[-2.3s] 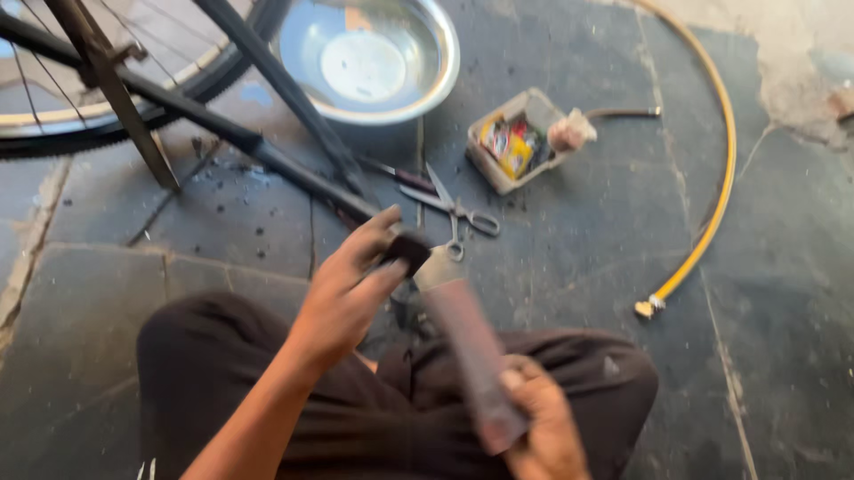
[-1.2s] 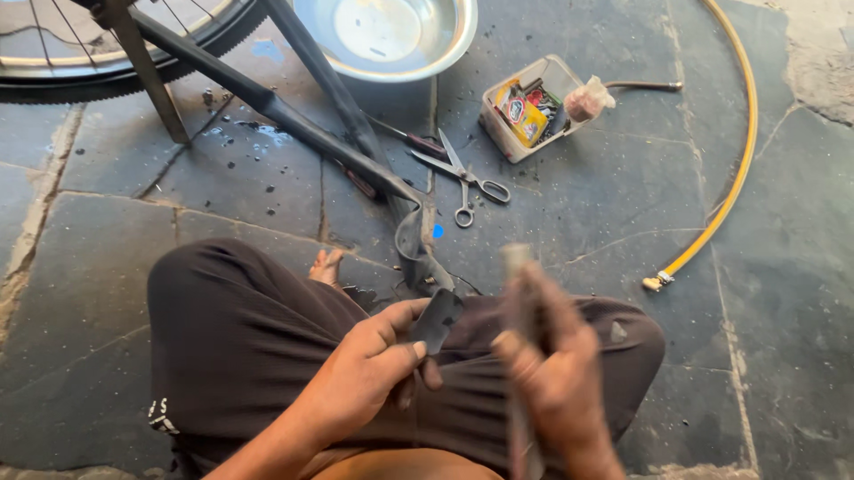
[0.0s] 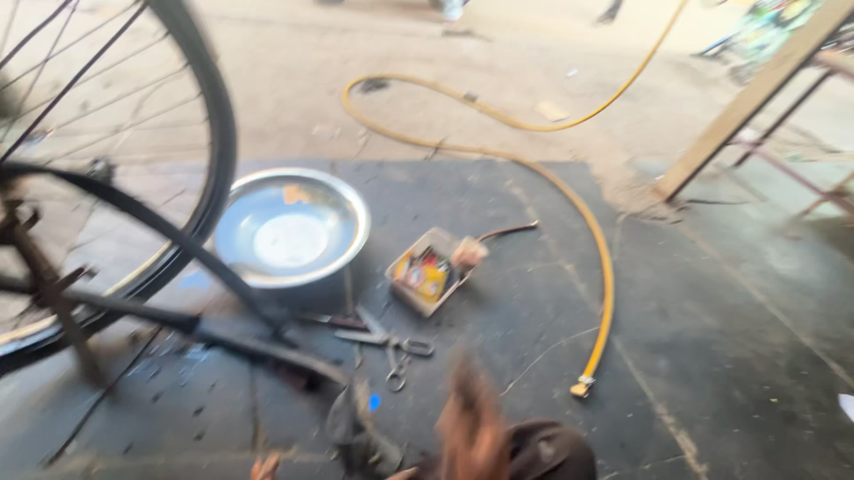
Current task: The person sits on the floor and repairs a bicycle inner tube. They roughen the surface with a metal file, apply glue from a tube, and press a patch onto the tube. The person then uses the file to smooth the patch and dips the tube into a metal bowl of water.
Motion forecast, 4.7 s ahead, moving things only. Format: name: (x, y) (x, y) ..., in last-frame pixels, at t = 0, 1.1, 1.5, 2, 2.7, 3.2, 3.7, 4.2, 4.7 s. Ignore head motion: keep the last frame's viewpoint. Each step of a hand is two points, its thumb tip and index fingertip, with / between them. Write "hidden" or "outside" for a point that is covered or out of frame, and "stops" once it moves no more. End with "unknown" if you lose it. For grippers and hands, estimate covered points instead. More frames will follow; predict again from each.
flat metal file: (463, 407) hidden hidden (448, 407) (402, 473) (438, 389) (423, 401) outside (416, 390)
black rubber patch: hidden hidden hidden hidden outside hidden hidden hidden (387, 473)
left hand: (440, 453)/(439, 414) (491, 382)/(489, 341) (500, 396)/(499, 354) outside/(431, 463) outside/(399, 471) outside/(411, 451) (422, 418)/(430, 385) outside outside/(401, 472)
right hand: (440, 393)/(442, 369) (448, 358)/(452, 337) (453, 361)/(457, 340) (451, 375)/(454, 351) (394, 434)/(395, 397) (444, 371)/(453, 346) (429, 382)/(430, 353) (386, 429)/(380, 389) (425, 359)/(431, 330)

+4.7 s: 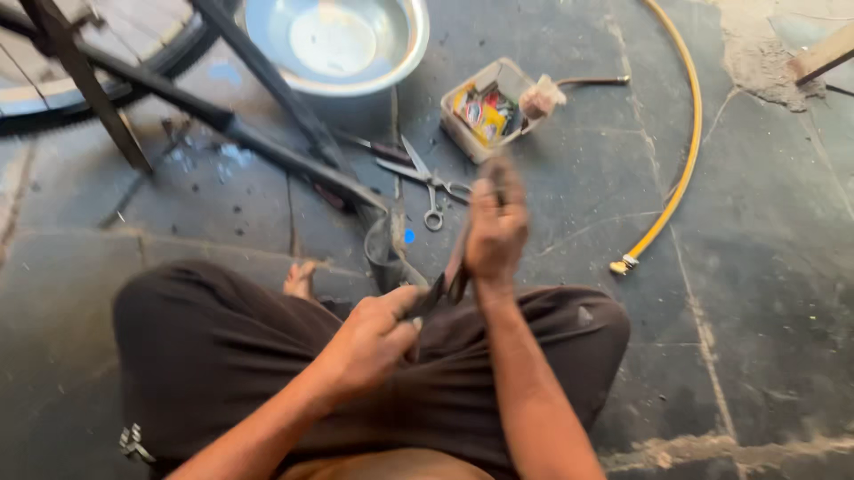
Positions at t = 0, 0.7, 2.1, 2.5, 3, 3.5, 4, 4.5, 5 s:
flat metal file: (470, 229) (434, 361) (463, 359) (441, 346) (451, 357) (420, 358) (434, 292) (471, 212) (496, 203)
black rubber patch: (427, 300) (407, 346) (420, 359) (422, 292) (413, 296) (393, 306) (406, 303) (419, 294) (421, 300)
left hand: (421, 327)/(441, 302) (402, 364)/(429, 303) (390, 374)/(415, 380) (421, 320)/(432, 273) (409, 323)/(430, 301) (399, 315)/(405, 301) (408, 308)/(418, 295) (413, 310)/(435, 290) (410, 316)/(436, 281)
right hand: (489, 197)/(500, 167) (436, 295)/(444, 259) (455, 338)/(422, 298) (455, 310)/(453, 279) (446, 332)/(462, 278) (433, 289)/(438, 253) (435, 237)/(441, 210) (480, 185)/(498, 157) (503, 180)/(527, 150)

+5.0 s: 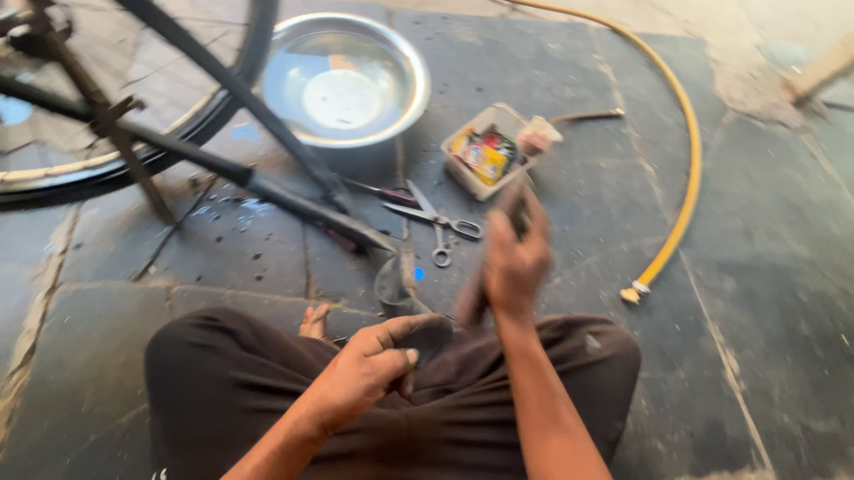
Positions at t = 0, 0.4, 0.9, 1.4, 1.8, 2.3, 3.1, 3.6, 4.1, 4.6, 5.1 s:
flat metal file: (494, 247) (505, 246) (493, 317) (449, 387) (460, 378) (439, 384) (448, 392) (453, 354) (505, 280) (507, 251) (494, 262)
black rubber patch: (427, 340) (432, 334) (425, 331) (411, 349) (410, 338) (411, 351) (416, 334) (425, 352) (462, 370) (381, 270) (381, 259)
left hand: (417, 356)/(441, 321) (429, 355)/(451, 315) (424, 348)/(439, 305) (413, 368)/(434, 325) (396, 366)/(417, 315) (421, 373)/(445, 331) (411, 357)/(431, 341) (426, 364)/(450, 334) (443, 384)/(477, 348) (380, 281)/(391, 276) (382, 270)/(392, 268)
right hand: (499, 226)/(519, 197) (508, 240)/(525, 217) (493, 281)/(504, 251) (453, 333)/(460, 292) (466, 334)/(467, 296) (441, 346)/(451, 301) (462, 329)/(468, 289) (453, 307)/(463, 278) (501, 266)/(519, 240) (493, 254)/(508, 240) (454, 180)/(483, 144)

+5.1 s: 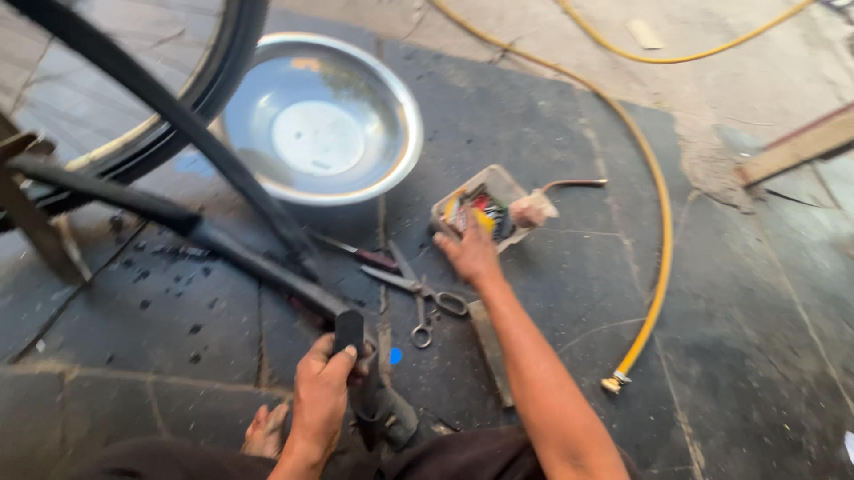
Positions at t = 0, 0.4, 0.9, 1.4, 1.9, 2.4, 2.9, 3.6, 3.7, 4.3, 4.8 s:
flat metal file: (492, 353) (492, 353) (492, 353) (492, 353) (492, 353) (492, 353) (492, 353) (492, 353) (492, 353) (488, 333) (485, 321)
black rubber patch: (350, 333) (316, 342) (360, 341) (296, 365) (267, 423) (350, 427) (390, 374) (344, 394) (340, 396) (394, 368) (426, 352)
black bicycle inner tube: (324, 301) (324, 301) (324, 301) (334, 361) (304, 406) (326, 383) (334, 399) (327, 377) (327, 374) (341, 394) (323, 386)
left hand: (350, 349)/(361, 344) (320, 338)/(328, 336) (359, 336)/(372, 330) (289, 352)/(308, 358) (264, 416)/(286, 429) (343, 427)/(371, 413) (312, 439)/(327, 351) (343, 427)/(318, 348) (347, 424)/(317, 347) (350, 427)/(296, 347) (330, 427)/(320, 351)
right hand: (436, 238)/(470, 202) (430, 246)/(443, 219) (424, 245)/(439, 221) (354, 419)/(377, 410) outside (378, 420)/(377, 390) (421, 378)/(418, 364) (370, 429)/(359, 410) (368, 434)/(355, 414) (414, 356)/(418, 357) (472, 319)/(483, 317)

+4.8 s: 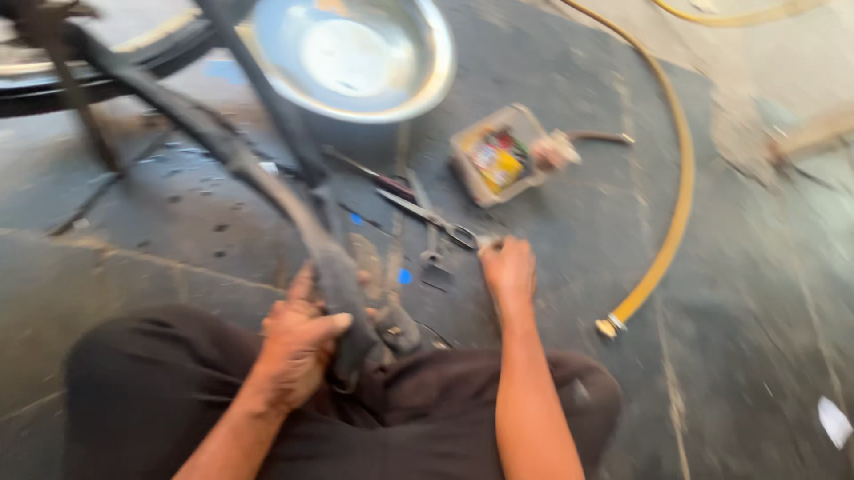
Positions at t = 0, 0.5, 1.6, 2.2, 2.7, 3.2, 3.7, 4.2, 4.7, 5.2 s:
flat metal file: (494, 260) (490, 273) (344, 235) (396, 245) (312, 390) (342, 303) (428, 347) (407, 302) (426, 335) outside
black bicycle inner tube: (340, 287) (318, 298) (332, 323) (293, 340) (306, 333) (325, 325) (322, 353) (347, 323) (338, 308) (325, 331)
left hand: (345, 323)/(338, 258) (335, 342)/(331, 288) (319, 380)/(341, 300) (278, 403)/(305, 309) (320, 396)/(344, 321) (326, 391)/(337, 316) (332, 412)/(353, 375) (346, 374)/(359, 361) (337, 357)/(347, 352) (320, 385)/(341, 337)
right hand: (481, 256)/(492, 256) (477, 248)/(507, 240) (343, 165)/(360, 141) (396, 188)/(407, 170) (304, 256)/(320, 218) (353, 229)/(369, 208) (433, 293)/(435, 265) (408, 200)/(425, 182) (429, 240)/(441, 216) (384, 312)/(387, 280)

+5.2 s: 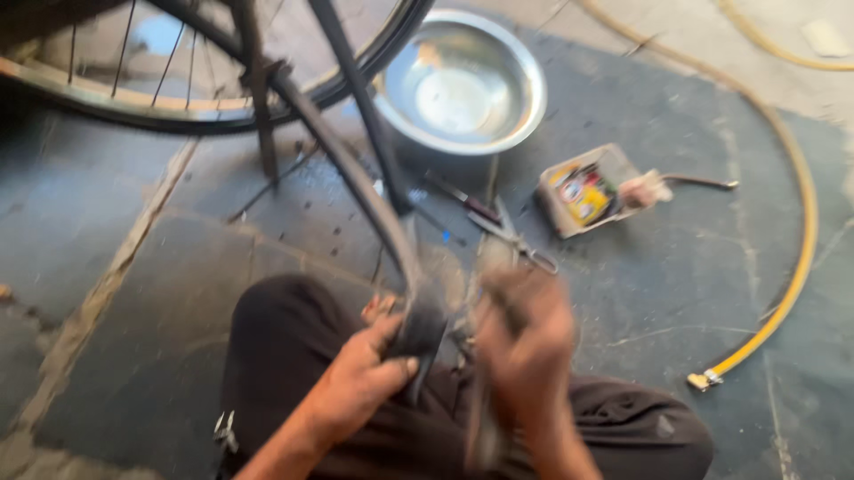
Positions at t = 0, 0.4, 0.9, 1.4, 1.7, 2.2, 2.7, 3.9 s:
flat metal file: (488, 367) (506, 299) (528, 264) (596, 307) (597, 332) stops
black bicycle inner tube: (423, 320) (419, 327) (407, 322) (443, 260) (427, 265) (432, 276) (434, 282) (439, 265)
plastic box of repair supplies: (588, 191) (588, 191) (588, 191) (588, 191) (588, 191) (595, 193) (576, 240) (578, 236)
red and yellow glue tube: hidden hidden hidden hidden hidden hidden (547, 259) (512, 293)
left hand: (415, 365)/(435, 328) (409, 368)/(430, 327) (395, 380)/(412, 301) (449, 289)/(449, 245) (428, 282)/(430, 256) (433, 289)/(432, 268) (432, 294)/(431, 273) (427, 269)/(432, 236)
right hand: (480, 303)/(485, 275) (502, 245)/(509, 226) (510, 246)/(527, 224) (551, 280)/(571, 267) (540, 271)/(554, 262) (549, 250)/(572, 236) (570, 278)/(577, 250) (514, 302)/(517, 293)

